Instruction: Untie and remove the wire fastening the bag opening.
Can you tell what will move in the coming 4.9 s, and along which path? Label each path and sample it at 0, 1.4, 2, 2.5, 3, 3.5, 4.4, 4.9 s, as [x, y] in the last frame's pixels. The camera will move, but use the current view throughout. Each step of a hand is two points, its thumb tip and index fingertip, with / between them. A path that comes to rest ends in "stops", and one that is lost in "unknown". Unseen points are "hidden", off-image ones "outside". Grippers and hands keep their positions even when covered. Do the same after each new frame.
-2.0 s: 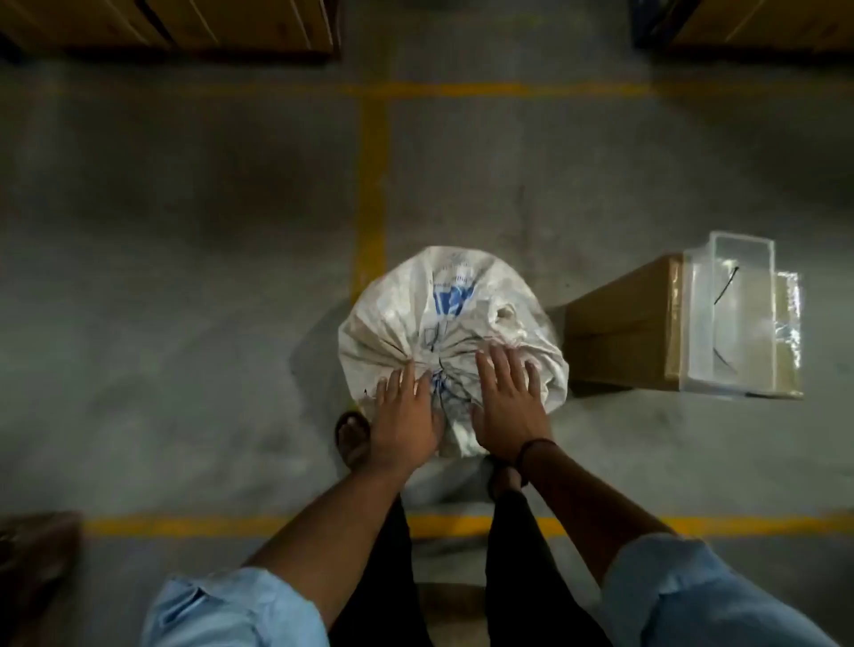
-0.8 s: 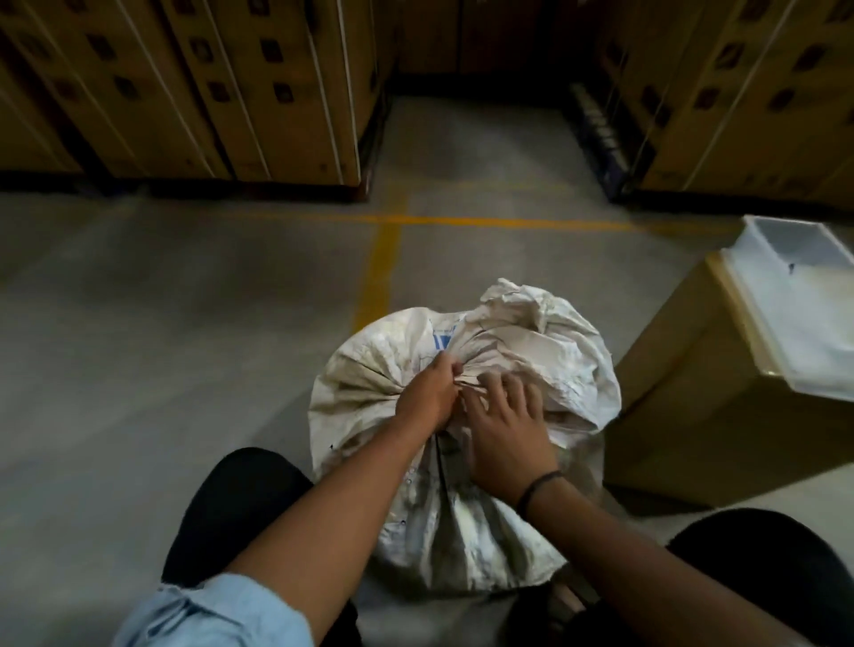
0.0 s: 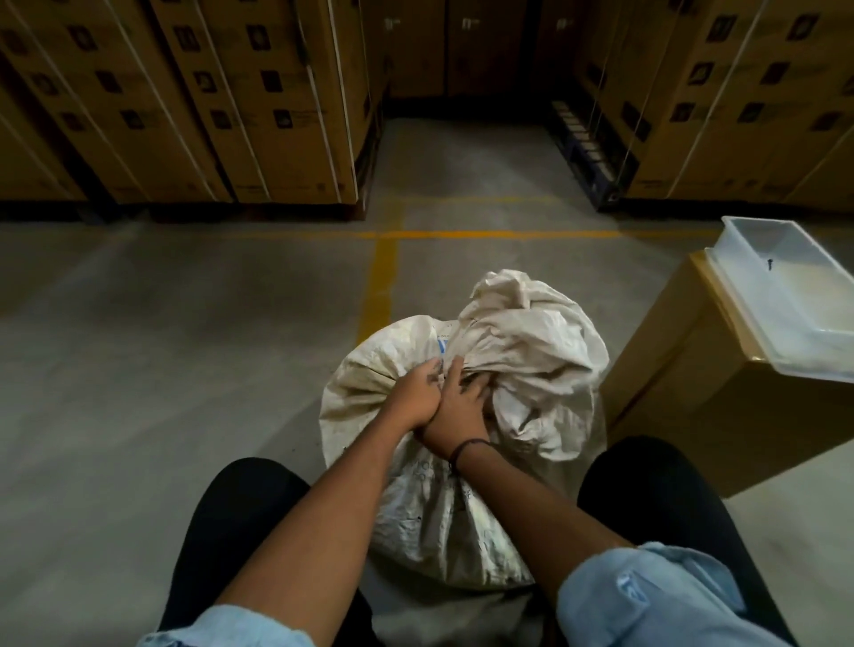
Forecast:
white woven sack with blue print: [460, 430] [453, 417] [458, 436] [456, 441] [457, 432] [451, 446] [446, 454] [442, 441]
thin black wire tie: [445, 381] [445, 381] [445, 381] [445, 381] [435, 373] [414, 412] [432, 430] [426, 426]
left hand: [435, 383]/[435, 357] [405, 328]/[412, 311] [417, 381]/[438, 344] [410, 399]/[398, 340] [429, 370]/[446, 338] [397, 378]/[418, 358] [419, 445]/[416, 414] [417, 434]/[413, 415]
right hand: [417, 419]/[458, 357] [398, 438]/[405, 375] [420, 473]/[402, 424] [447, 409]/[423, 369] [437, 371]/[437, 368] [421, 408]/[420, 407] [460, 435]/[461, 436] [459, 445]/[457, 447]

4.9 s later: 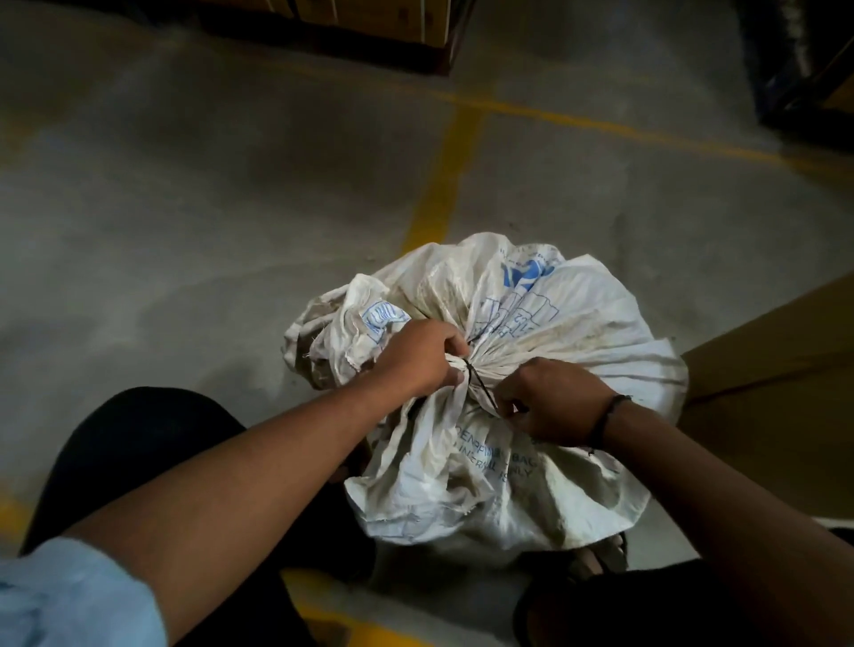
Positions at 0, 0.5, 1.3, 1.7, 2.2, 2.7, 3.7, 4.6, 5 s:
thin black wire tie: [480, 383] [459, 334] [451, 315] [458, 322] [460, 330] [499, 358] [498, 368] [492, 363] [501, 373]
left hand: [462, 378]/[463, 353] [459, 376]/[460, 354] [464, 349]/[452, 355] [459, 347]/[449, 358] [465, 353]/[465, 350] [470, 366]/[469, 361] [460, 370]/[464, 371] [476, 381]/[465, 371] [477, 381]/[466, 371]
right hand: [514, 412]/[512, 415] [491, 418]/[492, 413] [495, 353]/[481, 350] [487, 376]/[465, 368] [471, 373]/[481, 373] [502, 381]/[491, 379] [469, 412]/[476, 392] [476, 384]/[496, 406] [480, 395]/[495, 411]

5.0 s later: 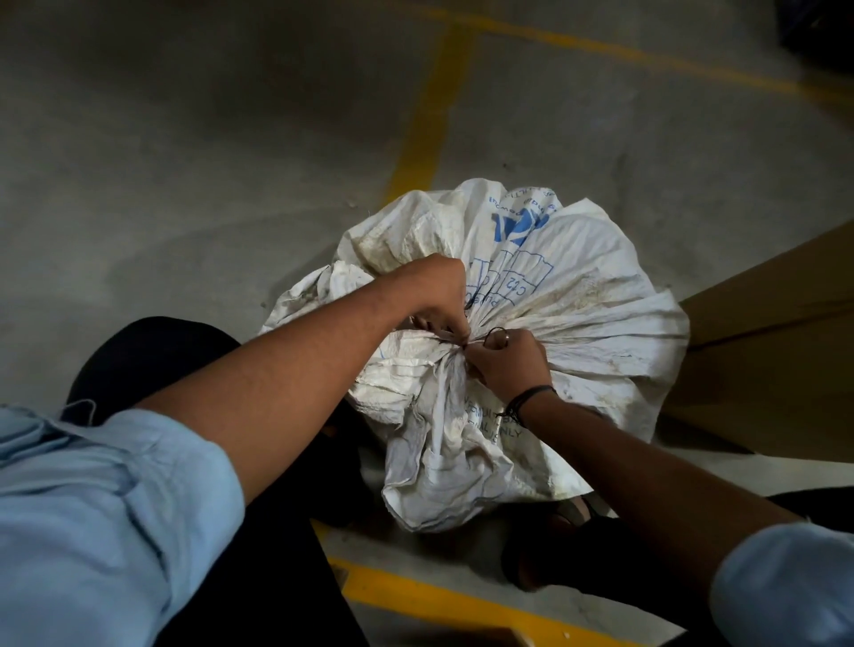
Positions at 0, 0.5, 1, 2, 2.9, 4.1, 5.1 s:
thin black wire tie: [491, 334] [476, 343] [480, 338] [474, 327] [477, 328] [465, 342] [465, 345]
right hand: [470, 351]/[485, 367] [466, 362]/[464, 350] [462, 360]/[462, 340] [451, 359]/[465, 351] [463, 346]/[462, 357] [460, 350]/[471, 357] [464, 359]/[466, 360]

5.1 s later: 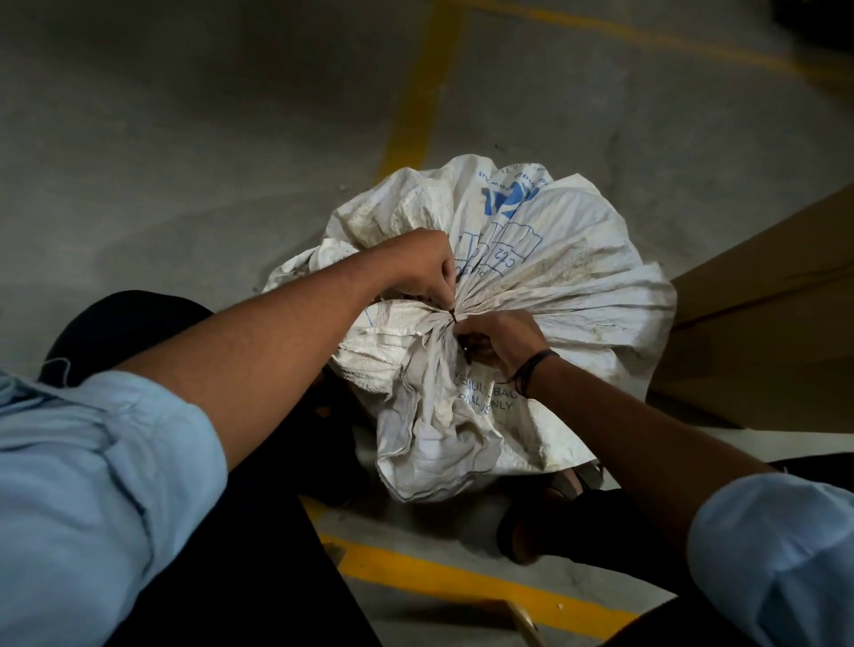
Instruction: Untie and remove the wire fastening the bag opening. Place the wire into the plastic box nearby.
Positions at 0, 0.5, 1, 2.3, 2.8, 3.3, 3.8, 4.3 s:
thin black wire tie: [455, 317] [475, 353] [481, 324] outside outside outside outside outside
left hand: [447, 308]/[447, 304] [452, 296]/[444, 300] [485, 245]/[481, 251] outside outside outside outside [460, 292]/[464, 263]
right hand: [454, 332]/[457, 335] [480, 297]/[475, 321] [495, 268]/[486, 252] outside outside outside outside [534, 313]/[519, 281]

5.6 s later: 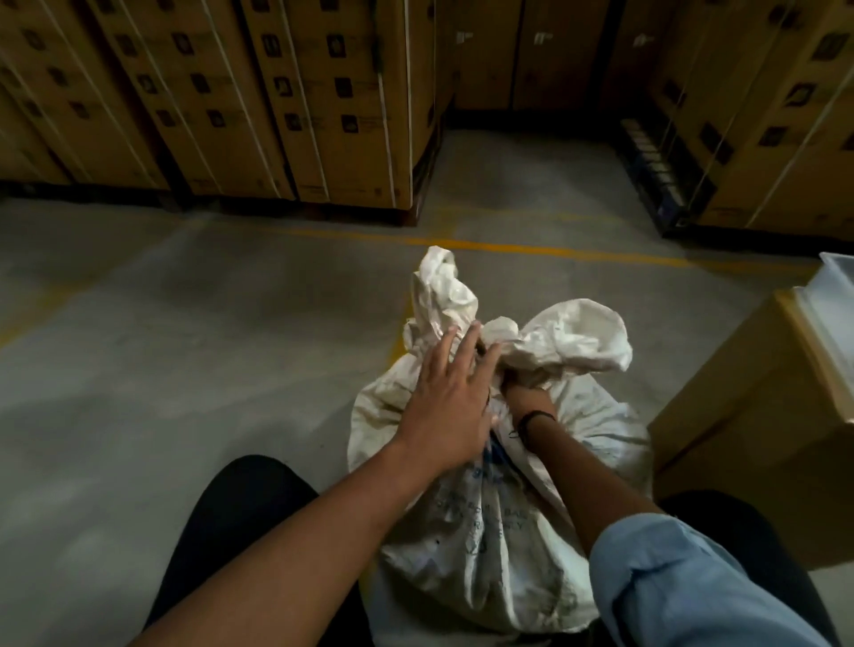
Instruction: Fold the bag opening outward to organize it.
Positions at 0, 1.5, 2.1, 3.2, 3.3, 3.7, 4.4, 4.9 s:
white woven sack with blue print: [496, 454] [492, 455] [496, 456] [499, 453] [496, 452] [506, 444] [518, 453] [481, 460]
left hand: [496, 411]/[496, 338] [490, 372]/[487, 310] [484, 371]/[507, 324] [450, 393]/[501, 365] [451, 394]/[500, 376] [404, 364]/[418, 338] [483, 420]/[495, 355] [456, 456]/[462, 436]
right hand: [506, 377]/[513, 399] [536, 347]/[532, 347] [524, 383]/[534, 346] [506, 430]/[523, 393] [500, 432]/[500, 379] [554, 396]/[522, 356] [532, 427]/[529, 382] [490, 487]/[482, 414]

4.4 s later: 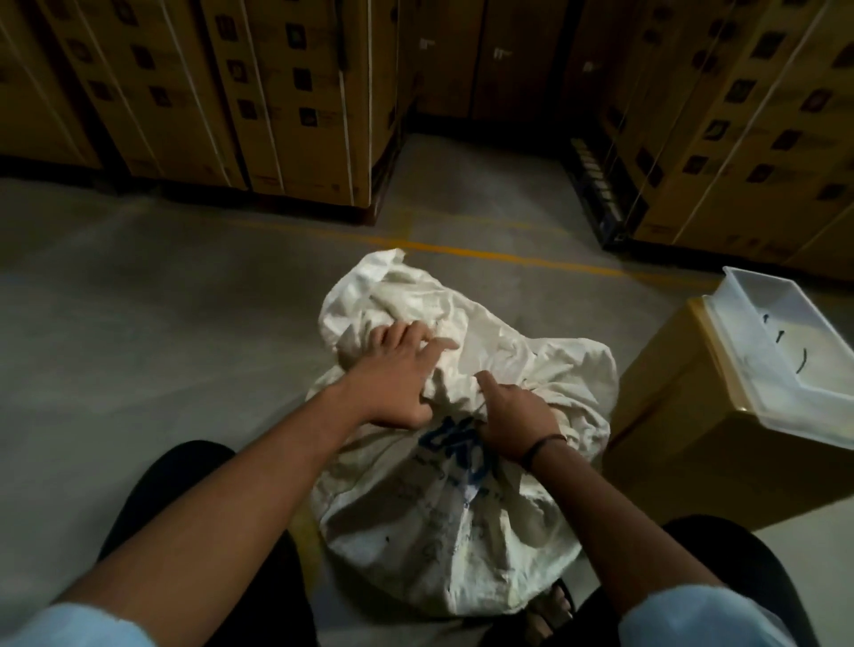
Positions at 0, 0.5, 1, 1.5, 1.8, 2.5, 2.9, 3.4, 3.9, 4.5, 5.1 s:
white woven sack with blue print: [460, 440] [426, 444] [442, 445] [442, 469] [463, 441] [445, 447] [437, 451] [435, 466] [433, 471] [443, 465] [435, 462]
left hand: [429, 408]/[444, 347] [402, 444]/[409, 425] [327, 426]/[341, 392] [418, 527]/[429, 481] [424, 514]/[477, 493] [368, 414]/[406, 434] [369, 401]/[404, 414] [455, 492]/[424, 429] [448, 488]/[460, 460] [439, 460]/[463, 441] [507, 535]/[487, 465]
right hand: [475, 417]/[475, 374] [433, 473]/[429, 404] [511, 445]/[518, 387] [475, 389]/[461, 384] [520, 373]/[516, 384] [485, 410]/[491, 414] [420, 487]/[429, 396] [457, 465]/[440, 436] [458, 465]/[484, 426] [473, 485]/[479, 424] [441, 421]/[456, 361]

